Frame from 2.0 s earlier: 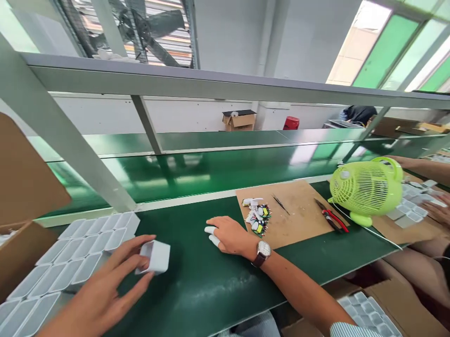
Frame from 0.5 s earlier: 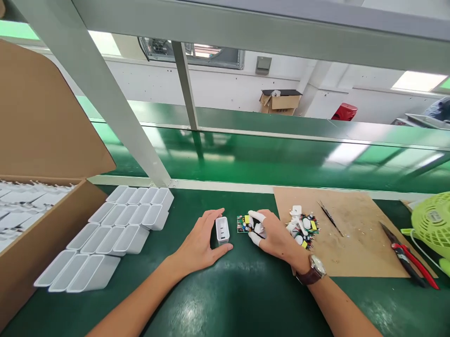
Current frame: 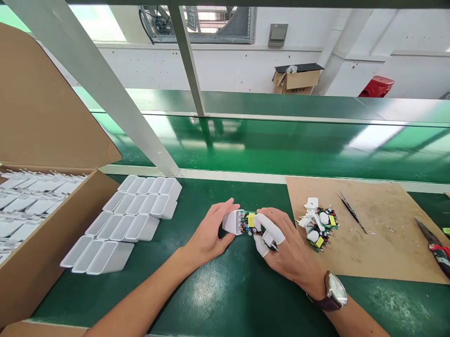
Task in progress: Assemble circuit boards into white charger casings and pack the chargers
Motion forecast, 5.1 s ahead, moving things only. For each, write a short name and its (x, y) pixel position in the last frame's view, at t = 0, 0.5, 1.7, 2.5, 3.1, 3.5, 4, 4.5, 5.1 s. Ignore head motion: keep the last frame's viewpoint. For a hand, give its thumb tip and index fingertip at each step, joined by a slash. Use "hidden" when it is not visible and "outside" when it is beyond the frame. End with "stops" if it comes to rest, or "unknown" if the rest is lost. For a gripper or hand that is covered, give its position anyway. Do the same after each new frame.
white charger casing: (232, 222) (234, 224) (237, 224) (244, 228) stops
circuit board with white plug cap: (249, 223) (247, 224) (249, 224) (244, 226) stops
left hand: (234, 229)/(234, 200) (235, 229)/(236, 201) (238, 230)/(238, 201) (237, 231)/(238, 204) (244, 242)/(228, 198) (240, 233)/(225, 197) (238, 231)/(223, 195) stops
right hand: (265, 234)/(257, 216) (264, 239)/(256, 216) (266, 240)/(255, 214) (257, 237)/(245, 223) (256, 234)/(243, 228) (253, 235)/(241, 226) (253, 237)/(241, 226) (252, 237)/(248, 221) (251, 236)/(243, 224)

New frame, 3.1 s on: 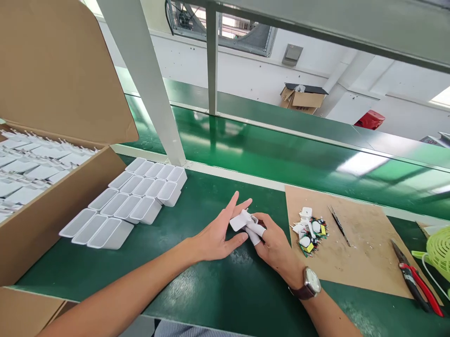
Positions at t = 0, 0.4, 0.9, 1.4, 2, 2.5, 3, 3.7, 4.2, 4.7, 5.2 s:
white charger casing: (247, 225) (247, 225) (243, 224) (247, 224) (245, 222) (248, 227) (247, 218) (243, 222) (246, 223) (245, 220) (242, 205)
left hand: (244, 237)/(237, 193) (241, 228)/(235, 191) (240, 226)/(233, 189) (240, 225)/(235, 189) (240, 223)/(235, 189) (249, 239)/(246, 209) (245, 231)/(243, 201) (243, 231)/(245, 229) (251, 234)/(253, 224) (248, 231)/(251, 225) (243, 213)/(243, 206)
right hand: (255, 232)/(244, 224) (252, 232)/(243, 222) (251, 234)/(242, 223) (251, 233)/(250, 219) (250, 233)/(244, 221) (256, 224)/(245, 222) (255, 224)/(255, 214) (243, 235)/(250, 202) (244, 238)/(250, 203) (242, 236)/(250, 201) (242, 230)/(251, 203)

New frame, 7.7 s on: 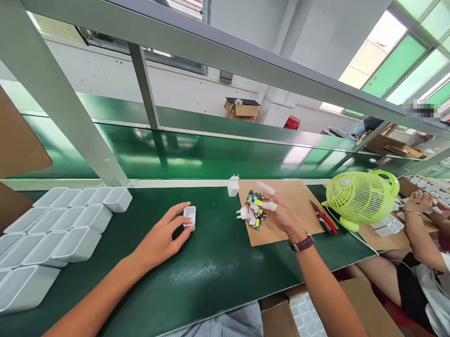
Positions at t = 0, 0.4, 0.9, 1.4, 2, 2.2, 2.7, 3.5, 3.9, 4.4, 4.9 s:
white charger casing: (189, 218) (188, 221) (188, 224) (188, 225) (189, 227) (190, 226) (190, 226) (195, 225) (194, 235) (196, 235) (199, 230)
circuit board with white plug cap: (255, 201) (206, 227) (209, 222) (201, 222) (200, 222) (200, 221) (201, 221) (196, 225) (194, 232) (195, 228) (199, 226)
left hand: (190, 228)/(189, 228) (188, 232)/(189, 229) (193, 238)/(185, 205) (191, 234)/(187, 205) (191, 233)/(191, 205) (192, 234)/(191, 205) (194, 234)/(192, 204) (194, 232)/(194, 207) (194, 232)/(194, 207) (186, 222)/(185, 206) (196, 235)/(185, 204)
right hand: (261, 205)/(256, 185) (211, 221)/(204, 209) (221, 227)/(210, 209) (216, 229)/(207, 211) (216, 229)/(204, 210) (217, 230)/(206, 209) (217, 231)/(206, 209) (216, 227)/(205, 218) (208, 234)/(204, 229) (208, 234)/(199, 228) (208, 239)/(194, 226)

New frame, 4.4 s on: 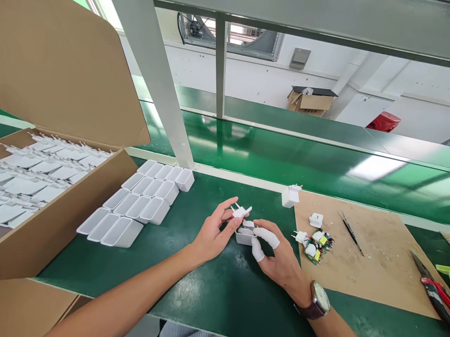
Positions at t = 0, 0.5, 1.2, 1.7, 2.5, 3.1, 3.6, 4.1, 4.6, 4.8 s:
white charger casing: (245, 236) (248, 231) (249, 231) (246, 227) (247, 226) (249, 225) (251, 235) (248, 222) (245, 229) (244, 228)
circuit board with white plug cap: (245, 228) (249, 228) (250, 228) (245, 225) (247, 225) (249, 223) (252, 233) (255, 218) (247, 228) (247, 228)
left hand: (238, 219)/(238, 200) (245, 236)/(241, 200) (250, 246)/(240, 200) (245, 235)/(238, 199) (242, 234)/(237, 199) (248, 246)/(239, 197) (253, 255)/(246, 212) (244, 233)/(243, 202) (241, 236)/(242, 231) (245, 240)/(255, 228)
right hand: (258, 240)/(250, 232) (255, 242)/(244, 225) (254, 239)/(246, 226) (254, 237)/(246, 222) (252, 239)/(250, 225) (254, 235)/(247, 220) (256, 232)/(244, 231) (252, 232)/(255, 214) (241, 244)/(251, 208) (241, 243)/(250, 208)

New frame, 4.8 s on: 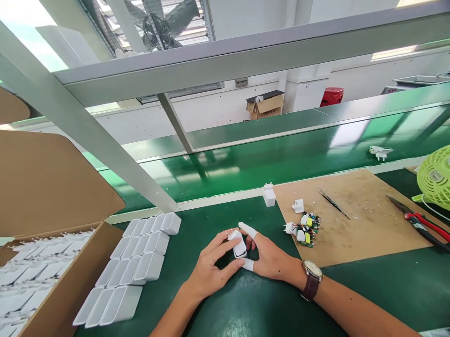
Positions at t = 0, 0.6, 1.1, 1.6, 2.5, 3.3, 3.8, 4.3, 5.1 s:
white charger casing: (238, 246) (238, 245) (235, 207) (257, 194) (262, 197) stops
white charger casing: (170, 223) (170, 223) (170, 223) (170, 223) (174, 232) (231, 236) (231, 230) stops
circuit board with white plug cap: (304, 237) (304, 237) (304, 237) (304, 237) (304, 237) (304, 237) (304, 237) (302, 232) (264, 254)
left hand: (239, 259)/(241, 243) (238, 255)/(241, 248) (240, 214)/(237, 209) (264, 197)/(259, 193) (177, 237)/(179, 233) (237, 249)/(238, 244) (235, 241)/(235, 231) stops
right hand: (240, 263)/(238, 224) (241, 262)/(238, 223) (245, 255)/(240, 241) (241, 257)/(241, 251) unknown

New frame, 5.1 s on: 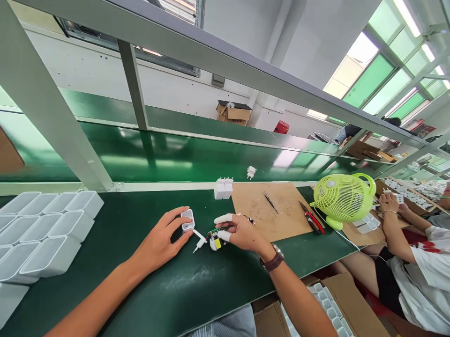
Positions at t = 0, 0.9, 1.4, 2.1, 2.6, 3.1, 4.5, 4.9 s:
white charger casing: (187, 220) (186, 221) (183, 223) (180, 221) (177, 225) (180, 223) (190, 226) (190, 226)
circuit board with white plug cap: (214, 241) (212, 237) (212, 237) (209, 237) (209, 236) (208, 228) (201, 223) (201, 224)
circuit board with white plug cap: (251, 172) (251, 172) (238, 176) (251, 204) stops
left hand: (190, 231)/(191, 223) (188, 233)/(191, 225) (183, 234)/(188, 228) (183, 230)/(186, 223) (181, 233)/(183, 209) (185, 236)/(179, 207) (190, 237)/(193, 210) (189, 238)/(194, 210)
right hand: (220, 234)/(215, 224) (244, 191)/(242, 186) (252, 180)/(247, 181) (221, 239)/(209, 225) (216, 245)/(205, 223) (220, 237)/(209, 218) (213, 234)/(205, 213) (212, 235)/(206, 214)

